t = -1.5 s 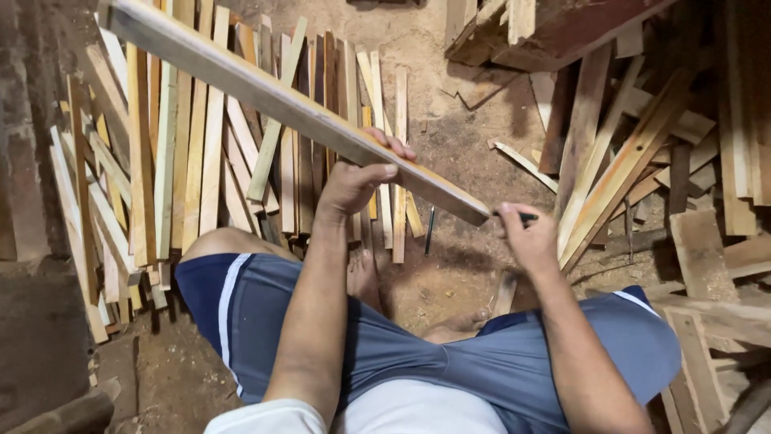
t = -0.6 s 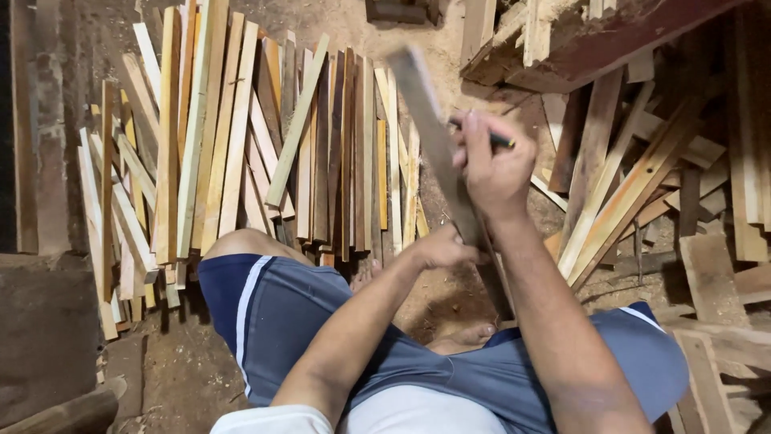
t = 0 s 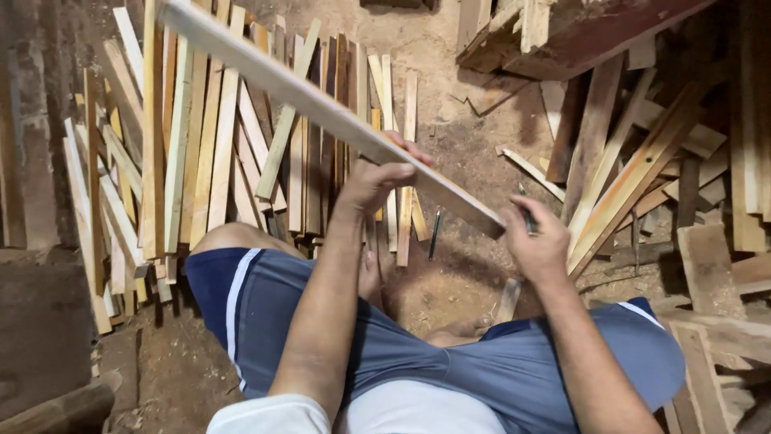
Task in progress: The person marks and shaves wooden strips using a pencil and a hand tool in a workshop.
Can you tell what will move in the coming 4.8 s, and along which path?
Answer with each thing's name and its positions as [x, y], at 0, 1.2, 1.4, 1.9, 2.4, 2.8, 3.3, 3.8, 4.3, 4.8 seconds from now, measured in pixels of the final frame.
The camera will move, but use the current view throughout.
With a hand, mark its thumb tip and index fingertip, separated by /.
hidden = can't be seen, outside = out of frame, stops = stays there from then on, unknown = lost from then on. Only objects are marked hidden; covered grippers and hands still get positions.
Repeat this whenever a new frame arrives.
grey-brown flat wooden slat: [337, 124] [456, 127] [493, 145] [520, 203] [465, 156] [377, 136] [367, 119] [368, 124] [435, 142] [439, 108]
dark green pencil: [526, 215] [502, 257] [505, 249] [512, 230] [520, 210] [477, 213] [436, 217] [437, 232] hidden hidden
white and orange wooden strip: [342, 116] [543, 166] [590, 187] [625, 159] [607, 167] stops
pale wooden strip with yellow stains: [407, 169] [407, 169] [407, 169] [407, 169] [407, 169] [405, 159] [419, 142] [426, 126] [419, 143] [405, 134]
left hand: [415, 167]/[403, 143] [478, 191]/[481, 173] [501, 197]/[500, 186] [511, 213]/[516, 217] [469, 181]/[469, 186] [378, 151]/[389, 153] [378, 153]/[369, 129] [390, 152]/[383, 133] [442, 172]/[437, 185] [437, 159]/[434, 151]
right hand: [503, 213]/[506, 199] [497, 243]/[492, 242] [542, 224]/[546, 229] [582, 216]/[604, 213] [511, 196]/[510, 193] [404, 228]/[410, 223] [419, 219]/[431, 212] [434, 224]/[444, 218] [433, 223]/[427, 225] [454, 202]/[445, 216]

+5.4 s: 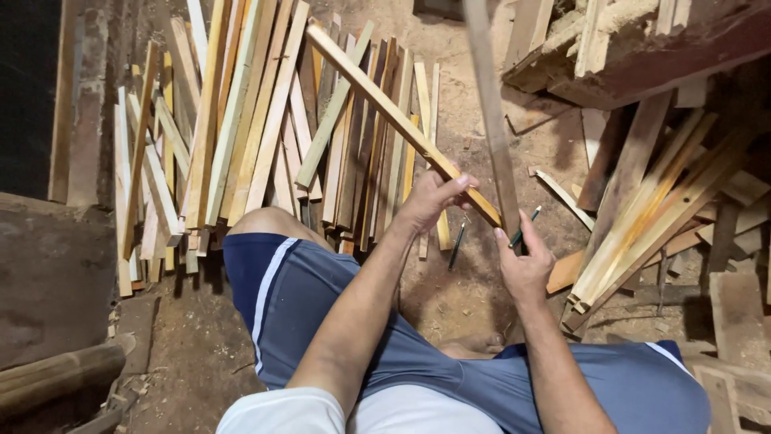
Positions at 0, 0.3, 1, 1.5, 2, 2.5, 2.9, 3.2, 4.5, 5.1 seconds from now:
grey-brown flat wooden slat: [494, 121] [407, 129] [412, 143] [406, 136] [443, 164] [414, 125] [361, 126] [466, 168] [468, 167] [482, 182]
dark green pencil: [524, 229] [507, 240] [509, 248] [511, 249] [498, 192] [513, 217] [566, 246] [533, 175] [520, 177] [536, 88]
pale wooden strip with yellow stains: [405, 125] [417, 126] [422, 140] [416, 131] [451, 157] [418, 117] [366, 116] [472, 164] [475, 165] [489, 181]
left hand: [467, 179]/[463, 177] [479, 211]/[474, 196] [471, 208]/[462, 185] [470, 207]/[464, 182] [491, 243]/[487, 219] [482, 214]/[482, 179] [436, 180]/[429, 153] [509, 252]/[516, 231] [490, 254]/[502, 235] [502, 270]/[514, 252]
right hand: [497, 230]/[520, 209] [483, 247]/[496, 226] [486, 254]/[499, 237] [488, 250]/[502, 234] [494, 173]/[480, 175] [499, 201]/[487, 200] [557, 230]/[546, 228] [538, 160]/[526, 147] [511, 156]/[495, 161] [537, 72]/[515, 70]

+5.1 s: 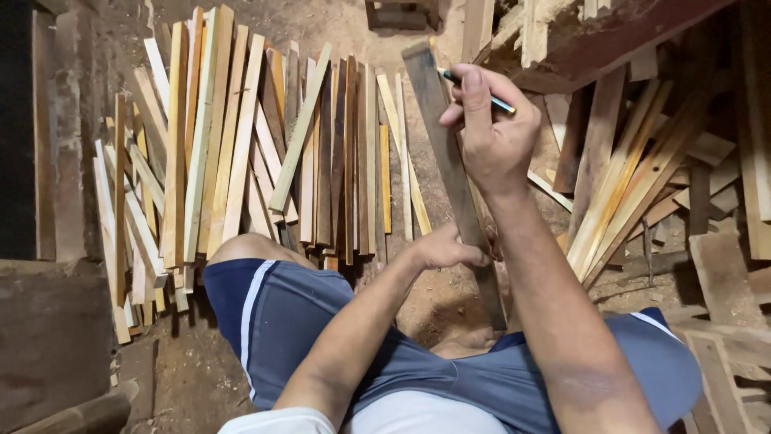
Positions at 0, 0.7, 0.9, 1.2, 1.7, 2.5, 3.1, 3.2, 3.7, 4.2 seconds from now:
grey-brown flat wooden slat: [455, 183] [357, 139] [379, 133] [502, 133] [441, 166] [550, 211] [525, 214] [524, 197] [421, 149] [392, 160]
dark green pencil: [477, 92] [527, 228] [495, 237] [524, 240] hidden hidden hidden [620, 224] [525, 234] [439, 243]
pale wooden strip with yellow stains: [465, 181] [364, 128] [385, 128] [431, 163] [456, 162] [620, 198] [649, 177] [632, 189] stops
left hand: [487, 266]/[496, 247] [427, 187]/[417, 162] [442, 181]/[436, 169] [451, 188]/[446, 168] [480, 211]/[481, 173] [542, 231]/[540, 235] [524, 218]/[530, 226] [522, 214]/[528, 219] [439, 173]/[435, 182] [296, 170]/[288, 168]
right hand: [474, 76]/[455, 77] [521, 210]/[507, 212] [468, 248]/[480, 221] [495, 238]/[509, 217] [478, 236]/[472, 234] [603, 219]/[594, 227] [622, 208]/[643, 215] [611, 204]/[623, 202] [430, 252]/[444, 231] [411, 250]/[426, 231]

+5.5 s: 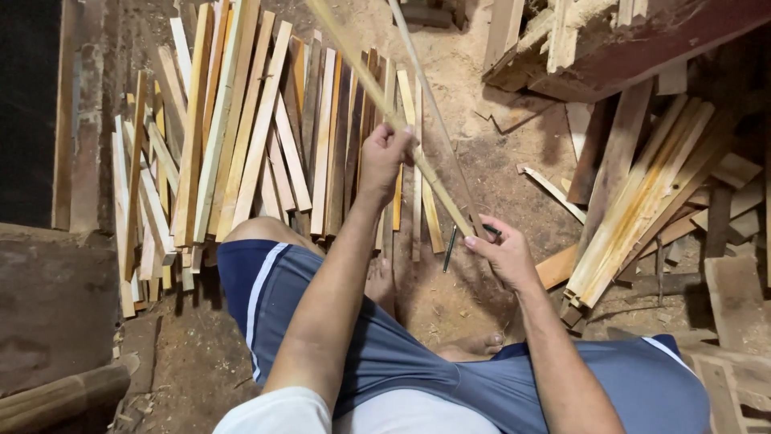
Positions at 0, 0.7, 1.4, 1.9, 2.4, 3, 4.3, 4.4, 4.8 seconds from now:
grey-brown flat wooden slat: [438, 127] [427, 139] [431, 141] [436, 144] [452, 118] [396, 117] [465, 155] [480, 170] [473, 172]
dark green pencil: [492, 230] [488, 232] [489, 231] [491, 231] [499, 221] [489, 228] [522, 126] [522, 93] [508, 122]
pale green wooden strip: [388, 115] [384, 124] [396, 125] [408, 127] [391, 115] [406, 111] [475, 151] [488, 167] [483, 170]
left hand: [412, 126]/[409, 129] [402, 135]/[403, 128] [432, 160]/[421, 143] [447, 178]/[438, 153] [458, 181]/[440, 164] [472, 216]/[469, 192] [492, 265]/[504, 243] [491, 275]/[501, 260] [493, 277]/[504, 267]
right hand: [468, 242]/[475, 218] [469, 248]/[473, 223] [469, 243]/[472, 222] [471, 240]/[472, 222] [474, 232]/[492, 202] [465, 234]/[479, 215] [527, 112]/[512, 98] [528, 81]/[512, 64] [499, 101]/[480, 108]

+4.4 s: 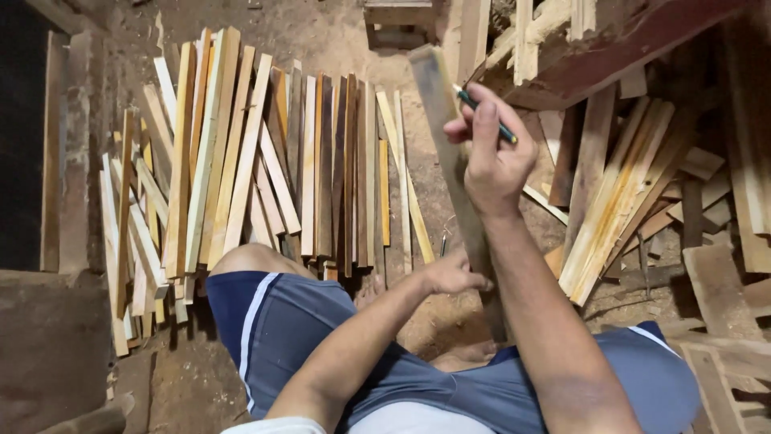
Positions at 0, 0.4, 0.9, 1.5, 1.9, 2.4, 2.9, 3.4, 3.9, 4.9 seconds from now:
grey-brown flat wooden slat: [460, 187] [454, 189] [426, 176] [379, 162] [380, 162] [379, 164] [461, 196] [449, 191] [424, 185] [344, 150]
dark green pencil: [485, 116] [477, 142] [515, 182] [498, 247] [498, 249] [494, 251] [482, 128] [483, 165] [470, 203] [503, 237]
pale green wooden strip: [469, 183] [464, 185] [433, 171] [381, 156] [381, 157] [382, 157] [470, 193] [457, 186] [430, 180] [352, 140]
left hand: [481, 287]/[489, 271] [483, 290]/[492, 278] [483, 253]/[488, 233] [448, 217]/[437, 190] [448, 218]/[438, 190] [447, 215]/[438, 190] [490, 290]/[499, 276] [482, 275]/[492, 260] [467, 258]/[476, 244] [425, 205]/[417, 177]
right hand: [489, 105]/[474, 90] [467, 124]/[450, 131] [498, 160]/[492, 154] [478, 255]/[485, 236] [477, 256]/[485, 238] [470, 261]/[484, 237] [485, 116]/[470, 100] [476, 151]/[460, 146] [462, 186]/[449, 190] [491, 228]/[482, 226]

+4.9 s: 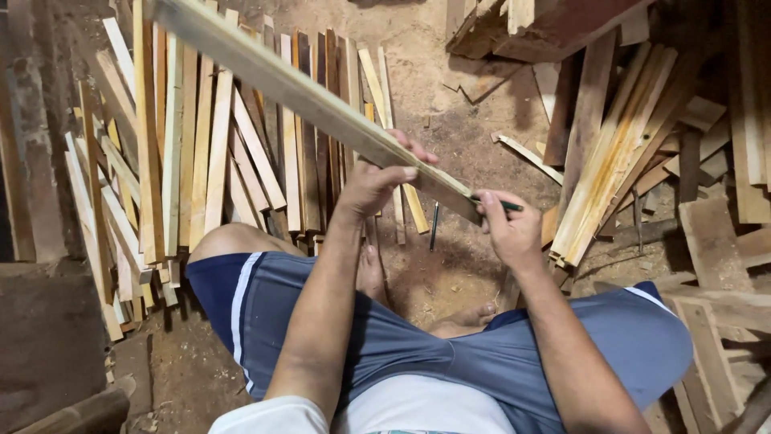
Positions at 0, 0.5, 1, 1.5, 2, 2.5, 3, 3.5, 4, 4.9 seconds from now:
grey-brown flat wooden slat: [325, 118] [372, 116] [340, 114] [397, 115] [449, 134] [520, 198] [504, 191] [435, 150] [416, 134] [417, 110]
dark green pencil: [498, 204] [482, 175] [515, 209] [484, 223] [498, 246] [603, 210] [625, 198] [542, 211] [451, 226] [471, 210]
pale green wooden strip: [331, 106] [381, 108] [345, 103] [407, 109] [538, 151] [650, 159] [666, 145] [622, 189] stops
thin cream wooden strip: [392, 145] [392, 145] [392, 145] [392, 145] [392, 145] [392, 145] [392, 145] [392, 145] [392, 141] [362, 114]
left hand: [416, 173]/[406, 144] [460, 209]/[458, 178] [417, 166]/[407, 138] [452, 170]/[447, 146] [460, 163]/[463, 140] [517, 207]/[523, 197] [502, 200]/[506, 193] [436, 166]/[437, 156] [409, 225]/[394, 222] [398, 144]/[396, 132]
right hand: [485, 195]/[476, 193] [471, 157]/[461, 153] [505, 201]/[495, 198] [467, 224]/[472, 206] [490, 233]/[495, 230] [587, 199]/[607, 202] [617, 191]/[633, 195] [421, 231]/[428, 231] [427, 225]/[443, 215] [446, 217]/[460, 193]

